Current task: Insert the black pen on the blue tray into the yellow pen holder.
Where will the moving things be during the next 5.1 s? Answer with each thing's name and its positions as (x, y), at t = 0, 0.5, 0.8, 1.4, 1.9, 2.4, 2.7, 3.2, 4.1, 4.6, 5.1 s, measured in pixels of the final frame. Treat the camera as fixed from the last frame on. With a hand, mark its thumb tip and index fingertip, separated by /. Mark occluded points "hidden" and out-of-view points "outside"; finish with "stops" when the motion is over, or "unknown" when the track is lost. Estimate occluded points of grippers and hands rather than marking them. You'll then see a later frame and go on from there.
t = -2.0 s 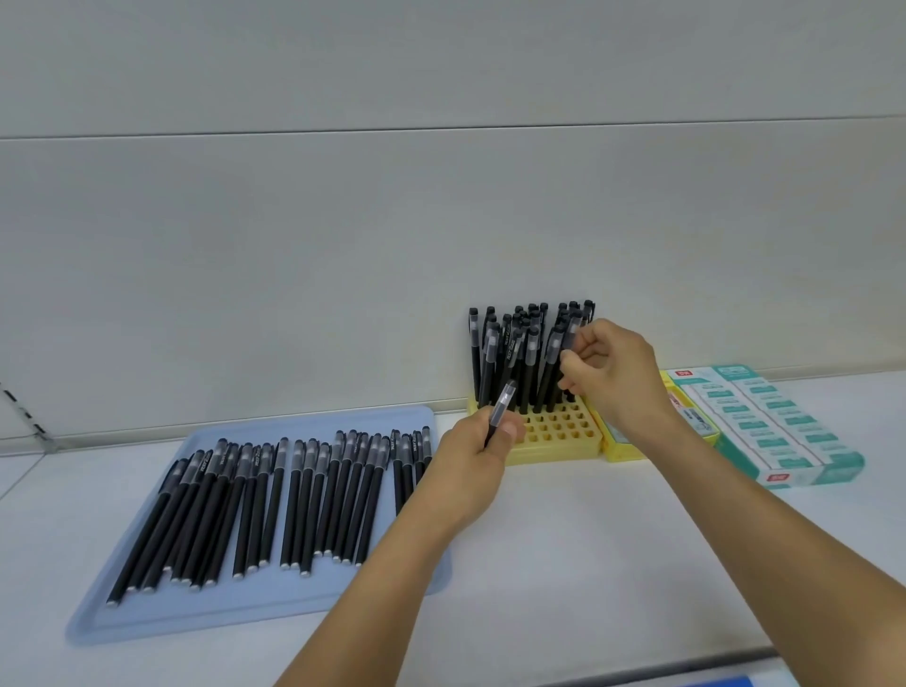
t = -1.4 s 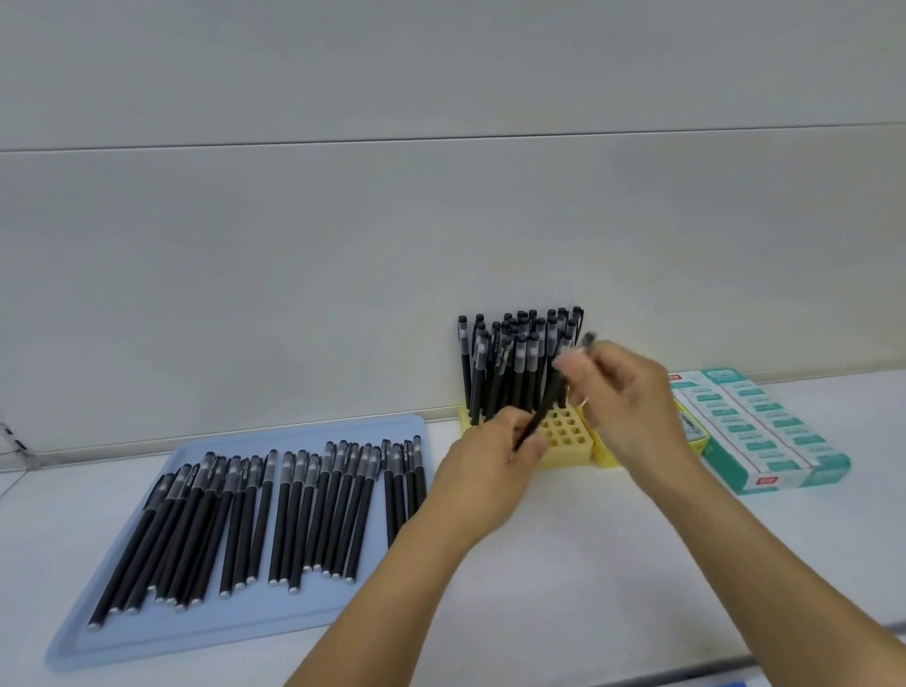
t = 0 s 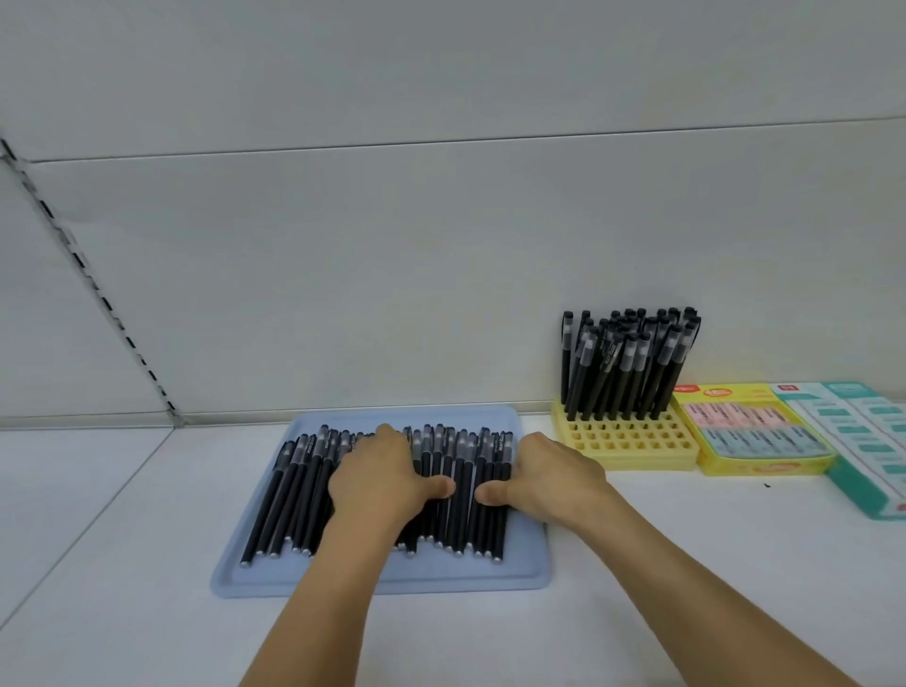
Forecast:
black pen: (503, 499) (561, 452) (720, 377) (694, 375) (699, 365) stops
black pen: hidden (436, 409) (517, 406) (559, 425) (613, 397) (590, 387) hidden hidden hidden hidden hidden
black pen: hidden (430, 409) (507, 412) (547, 431) (526, 431) (528, 431) (564, 445) (623, 381) hidden hidden hidden
black pen: hidden (424, 406) (495, 407) (534, 426) (514, 423) (514, 425) (553, 441) (553, 404) (645, 386) (628, 376) hidden
left hand: (451, 478)/(395, 455) (430, 414)/(432, 443) (508, 390)/(529, 398) (548, 408)/(572, 414) (536, 407)/(556, 412) (535, 406)/(556, 413) (579, 423)/(605, 434) (565, 418)/(589, 424) (608, 454)/(601, 431) (603, 453)/(590, 450) (524, 452)/(506, 421)
right hand: (470, 490)/(515, 480) (547, 446)/(563, 472) (697, 379)/(693, 396) (677, 380)/(698, 383) (613, 359)/(619, 381) (582, 373)/(589, 391) (569, 388)/(583, 420) (627, 353)/(633, 370) (653, 344)/(656, 373) (628, 345)/(632, 368) (607, 381)/(632, 385)

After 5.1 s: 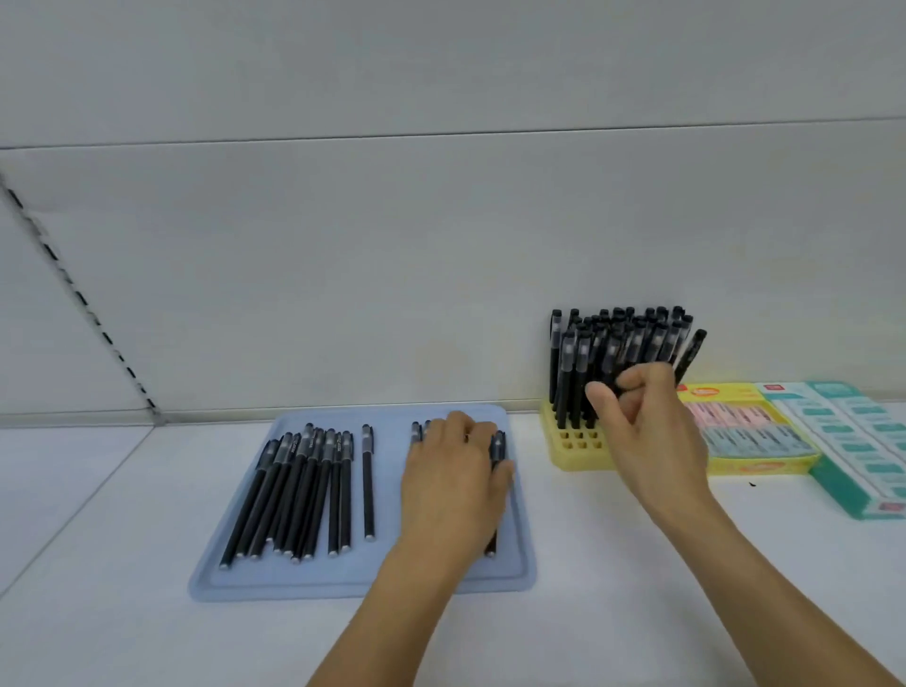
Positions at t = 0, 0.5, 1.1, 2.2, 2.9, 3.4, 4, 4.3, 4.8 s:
black pen: hidden (467, 488) (668, 369) hidden hidden hidden hidden hidden hidden
black pen: hidden hidden (443, 401) (611, 409) (640, 378) hidden hidden hidden hidden
black pen: hidden hidden (432, 421) (576, 445) (553, 441) (664, 400) (662, 379) hidden hidden
black pen: hidden hidden (418, 396) (568, 409) (539, 407) (588, 405) (557, 401) (604, 405) (699, 377)
left hand: (512, 452)/(494, 421) (444, 472)/(418, 464) (430, 396)/(450, 409) (592, 410)/(615, 424) (562, 408)/(581, 413) (602, 417)/(628, 425) (574, 412)/(597, 416) (609, 421)/(634, 444) (627, 466)/(609, 433)
right hand: (595, 381)/(620, 385) (451, 491)/(483, 482) (649, 378)/(644, 383) (605, 379)/(617, 405) (628, 375)/(637, 392) (672, 358)/(665, 369) (664, 360)/(658, 369) (668, 370)/(672, 379) (706, 362)/(703, 370)

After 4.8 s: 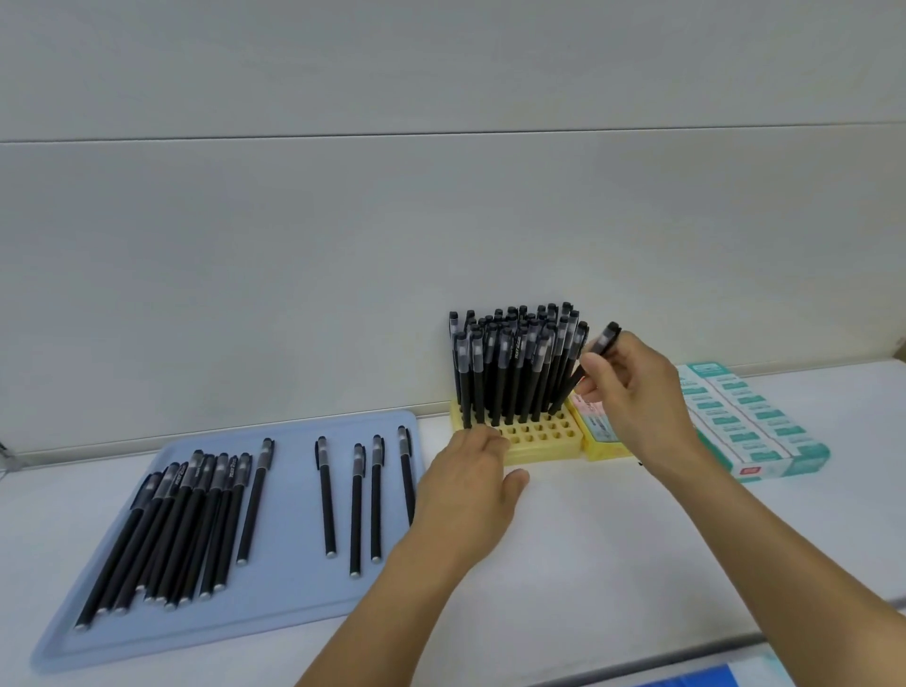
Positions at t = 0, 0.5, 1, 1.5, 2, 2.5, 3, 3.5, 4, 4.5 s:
black pen: (583, 368) (560, 372) hidden hidden hidden hidden hidden hidden hidden hidden
black pen: (408, 479) (391, 484) (375, 490) (572, 379) (581, 367) (575, 360) hidden hidden hidden hidden
black pen: (377, 497) (346, 481) (324, 469) (372, 419) (415, 415) (453, 423) (476, 378) (465, 393) hidden hidden
black pen: (357, 510) (357, 510) (347, 480) (337, 451) (390, 446) (418, 446) (358, 446) (375, 446) (457, 375) (454, 384)
black pen: (326, 496) (326, 496) (338, 463) (351, 430) (393, 427) (427, 428) (369, 433) (390, 436) (380, 433) (390, 435)
left hand: (523, 460)/(510, 429) (464, 451)/(449, 416) (338, 496)/(316, 463) (372, 421)/(392, 418) (406, 417)/(431, 413) (448, 417)/(471, 415) (386, 411)/(402, 403) (411, 410)/(435, 408) (399, 411)/(422, 404) (409, 413)/(432, 412)
right hand: (588, 354)/(586, 361) (554, 367)/(586, 363) (392, 490)/(410, 485) (555, 404)/(551, 402) (570, 384)/(578, 389) (471, 380)/(475, 408) (492, 349)/(494, 362) (463, 368)/(477, 363) (507, 336)/(510, 344) (496, 354)/(496, 363)

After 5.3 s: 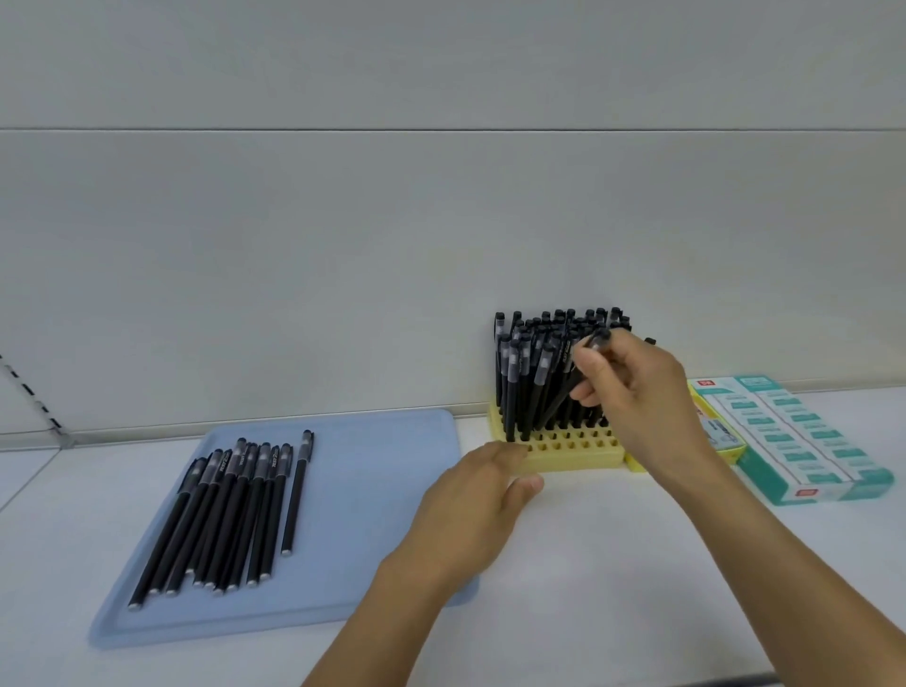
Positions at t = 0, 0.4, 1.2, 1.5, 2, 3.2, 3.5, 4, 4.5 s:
black pen: (572, 381) (553, 392) hidden hidden hidden hidden hidden hidden hidden
black pen: (297, 493) (297, 493) (297, 493) (355, 466) (546, 394) hidden hidden hidden hidden
black pen: hidden hidden hidden hidden (371, 410) (537, 424) (624, 366) (584, 394) hidden
black pen: hidden hidden hidden hidden (361, 417) (514, 444) (492, 451) (497, 451) (535, 458)
black pen: hidden hidden hidden hidden hidden hidden (478, 442) (484, 439) (523, 441)
black pen: hidden hidden hidden hidden hidden (496, 470) (472, 472) (476, 473) (510, 476)
black pen: hidden hidden hidden hidden (332, 429) (483, 446) (458, 453) (463, 456) (499, 452)
left hand: (537, 471)/(531, 439) (529, 468)/(528, 445) (256, 499)/(246, 464) (307, 490)/(283, 465) (364, 403)/(373, 407) (516, 432)/(536, 431) (485, 431)/(509, 434) (491, 430)/(515, 436) (533, 433)/(552, 435)
right hand: (581, 348)/(581, 363) (554, 365)/(562, 388) (262, 512)/(298, 471) (384, 484)/(384, 476) (532, 425)/(533, 413) (541, 379)/(549, 412) (637, 337)/(629, 356) (582, 376)/(592, 403) (586, 367)/(589, 392)

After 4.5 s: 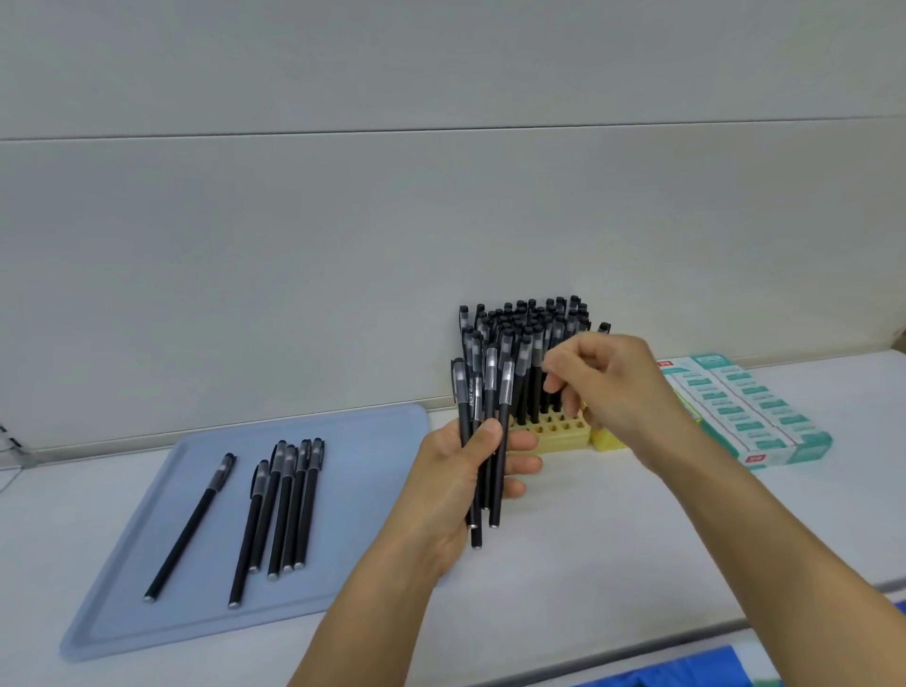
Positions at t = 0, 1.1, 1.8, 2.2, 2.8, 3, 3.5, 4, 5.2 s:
black pen: (501, 442) (563, 381) hidden hidden hidden hidden hidden hidden hidden
black pen: (488, 426) (487, 434) (590, 364) (578, 366) hidden hidden hidden hidden hidden
black pen: (477, 460) (475, 469) (477, 472) (486, 466) (513, 460) (562, 413) (601, 365) (584, 368) hidden
black pen: (466, 438) (464, 446) (470, 446) (477, 444) (506, 424) (517, 414) (467, 419) (486, 400) hidden
left hand: (497, 418)/(515, 419) (492, 424)/(514, 427) (496, 432)/(518, 433) (505, 423)/(527, 426) (532, 412)/(555, 429) (541, 411)/(567, 422) (468, 440)/(501, 439) (470, 446)/(505, 438) (345, 463)/(279, 425)
right hand: (544, 352)/(547, 375) (569, 343)/(577, 367) (607, 334)/(605, 340) (585, 336)/(585, 346) (555, 369)/(557, 392) (572, 358)/(582, 385) (607, 335)/(615, 349) (586, 338)/(610, 337) (441, 409)/(468, 420)

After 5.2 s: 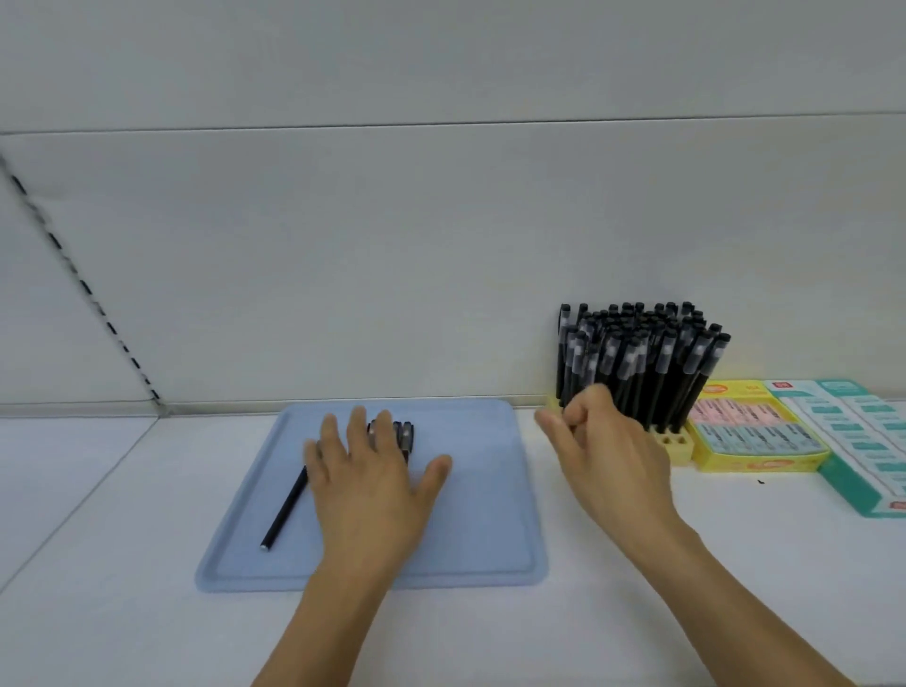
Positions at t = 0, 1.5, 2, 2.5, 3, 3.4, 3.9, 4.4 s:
black pen: hidden (497, 423) (611, 421) (637, 400) hidden hidden hidden hidden
black pen: hidden (482, 409) (565, 420) (541, 415) (613, 425) (667, 387) hidden hidden
black pen: hidden (486, 457) (547, 468) (530, 465) (580, 479) (546, 462) (566, 472) (707, 379)
pair of black pens: hidden (462, 426) (535, 430) (514, 430) (571, 438) (533, 426) (553, 430) (550, 419)
left hand: (442, 449)/(380, 404) (493, 411)/(510, 405) (568, 424)/(592, 427) (544, 417)/(565, 415) (607, 433)/(632, 438) (559, 413)/(583, 415) (587, 418)/(609, 421) (576, 414)/(600, 424)
right hand: (543, 407)/(570, 421) (606, 404)/(614, 413) (617, 367)/(625, 400) (633, 376)/(640, 397) (621, 376)/(625, 406) (679, 360)/(687, 385) (652, 374)/(673, 377) (734, 330)/(722, 348)

